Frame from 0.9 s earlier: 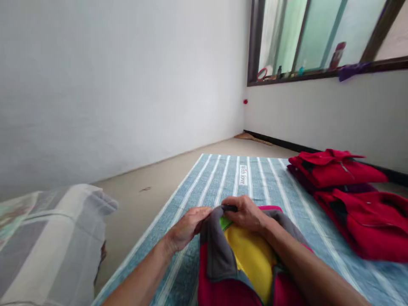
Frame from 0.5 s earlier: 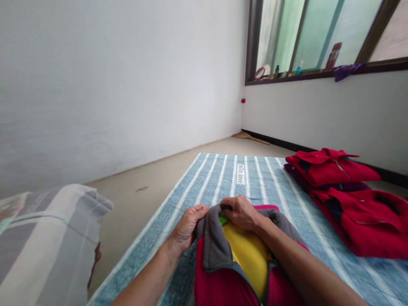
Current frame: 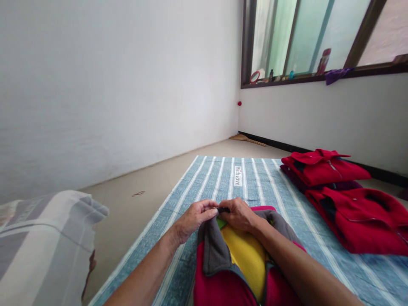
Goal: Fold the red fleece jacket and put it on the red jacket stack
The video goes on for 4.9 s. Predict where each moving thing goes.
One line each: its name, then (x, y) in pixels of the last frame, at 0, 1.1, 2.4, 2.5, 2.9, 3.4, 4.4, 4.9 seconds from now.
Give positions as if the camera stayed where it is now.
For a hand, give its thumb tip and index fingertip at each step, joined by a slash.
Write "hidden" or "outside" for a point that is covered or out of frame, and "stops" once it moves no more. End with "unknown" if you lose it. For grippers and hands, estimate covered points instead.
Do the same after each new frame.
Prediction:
red fleece jacket with gray collar and yellow lining: (246, 266) (244, 263) (245, 263) (246, 263) (246, 261) (248, 262) (254, 260) (255, 258)
left hand: (218, 213)/(220, 209) (212, 213)/(213, 212) (222, 197)/(220, 209) (223, 197)/(220, 208) (225, 199)/(222, 208) (243, 233)/(230, 210) (267, 219)/(269, 213) (269, 215)/(272, 211)
right hand: (222, 215)/(219, 217) (220, 214)/(217, 215) (221, 210)/(224, 214) (223, 211)/(225, 212) (227, 213)/(230, 214) (231, 208)/(231, 210) (275, 211)/(264, 202) (282, 212)/(270, 200)

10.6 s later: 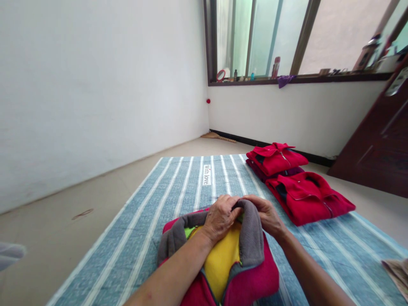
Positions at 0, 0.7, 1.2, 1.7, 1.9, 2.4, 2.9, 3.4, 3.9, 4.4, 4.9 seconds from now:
red fleece jacket with gray collar and yellow lining: (219, 260) (220, 260) (220, 260) (220, 260) (219, 261) (219, 262) (218, 266) (219, 265) (220, 262) (214, 270) (214, 276)
left hand: (241, 209)/(243, 202) (242, 209)/(243, 206) (242, 209)/(242, 206) (239, 206)/(240, 207) (240, 205)/(238, 206) (236, 206)/(239, 205) (233, 206)/(234, 207) (234, 208)/(235, 210) (236, 207)/(237, 210) (213, 259)/(201, 228) (190, 271)/(184, 238)
right hand: (243, 212)/(240, 202) (244, 215)/(242, 207) (245, 214)/(240, 202) (247, 213)/(240, 203) (246, 220)/(242, 200) (250, 224)/(242, 203) (238, 269)/(235, 230) (228, 242)/(235, 220) (233, 252)/(236, 227) (236, 252)/(236, 229) (243, 249)/(239, 230)

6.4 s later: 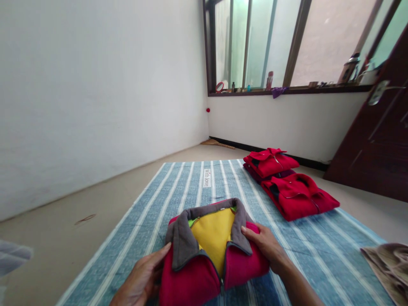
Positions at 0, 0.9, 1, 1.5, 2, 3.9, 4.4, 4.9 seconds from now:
red fleece jacket with gray collar and yellow lining: (215, 249) (216, 249) (215, 249) (215, 248) (243, 219) hidden (299, 180) (305, 184)
right hand: (242, 227)/(240, 230) (241, 226)/(238, 232) (241, 226)/(238, 232) (241, 225)/(236, 228) (271, 203)/(264, 199) unknown

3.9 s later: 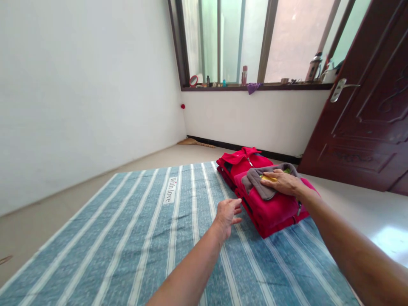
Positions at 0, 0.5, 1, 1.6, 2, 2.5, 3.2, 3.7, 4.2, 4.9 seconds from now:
red fleece jacket with gray collar and yellow lining: hidden (275, 193) (282, 202) stops
left hand: (242, 200)/(241, 202) (188, 247)/(191, 246) outside outside outside outside outside outside outside outside

